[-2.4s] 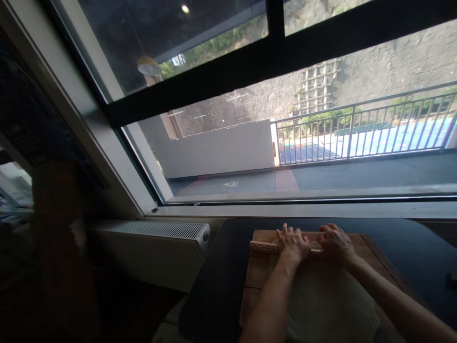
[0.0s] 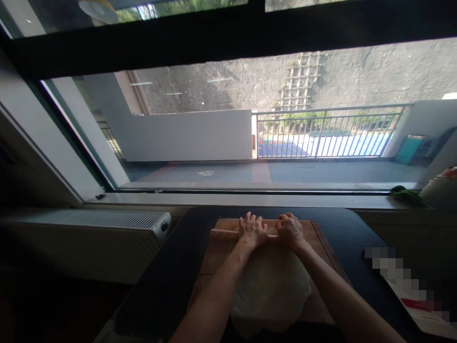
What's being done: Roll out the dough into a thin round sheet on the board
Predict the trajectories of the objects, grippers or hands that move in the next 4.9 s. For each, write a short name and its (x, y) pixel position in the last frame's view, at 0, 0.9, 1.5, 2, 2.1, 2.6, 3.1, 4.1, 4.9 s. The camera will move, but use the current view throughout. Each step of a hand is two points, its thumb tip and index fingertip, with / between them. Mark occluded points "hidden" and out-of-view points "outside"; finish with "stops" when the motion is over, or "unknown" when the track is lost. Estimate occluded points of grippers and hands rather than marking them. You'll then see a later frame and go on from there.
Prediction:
wooden rolling pin: (252, 236) (253, 237) (253, 237) (255, 231) (255, 231) (250, 231) (251, 231) (254, 225) (265, 226)
pale sheet of dough: (271, 285) (271, 285) (271, 285) (271, 285) (271, 285) (271, 285) (271, 285) (271, 285) (270, 275)
left hand: (267, 224)/(263, 222) (267, 229)/(263, 223) (267, 229)/(264, 220) (265, 223)/(262, 217) (264, 219)/(261, 216) (264, 219)/(259, 216) (263, 216)/(260, 214) (267, 218)/(263, 211) (244, 240)/(246, 233)
right hand: (281, 221)/(280, 220) (281, 225)/(279, 222) (280, 228)/(277, 224) (281, 223)/(278, 220) (282, 219)/(278, 214) (279, 217)/(276, 211) (278, 218)/(275, 214) (276, 218)/(275, 214) (285, 233)/(284, 226)

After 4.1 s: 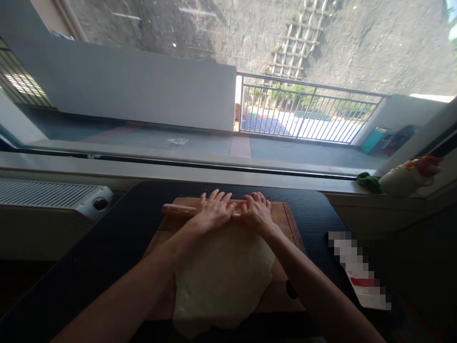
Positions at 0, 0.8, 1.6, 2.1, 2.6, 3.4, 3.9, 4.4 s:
wooden rolling pin: (213, 213) (225, 216) (267, 229) (279, 224) stops
pale sheet of dough: (224, 269) (226, 270) (223, 277) (220, 296) (227, 271) (222, 284) (230, 257) (237, 249)
left hand: (235, 201)/(232, 192) (201, 228)/(206, 218) (218, 231)/(219, 228) (219, 234)/(221, 230) (217, 226)/(212, 222) (217, 240)/(223, 233) (210, 234)/(211, 229) (230, 210)/(223, 213)
right hand: (246, 201)/(246, 196) (252, 219)/(252, 211) (277, 230)/(278, 215) unknown

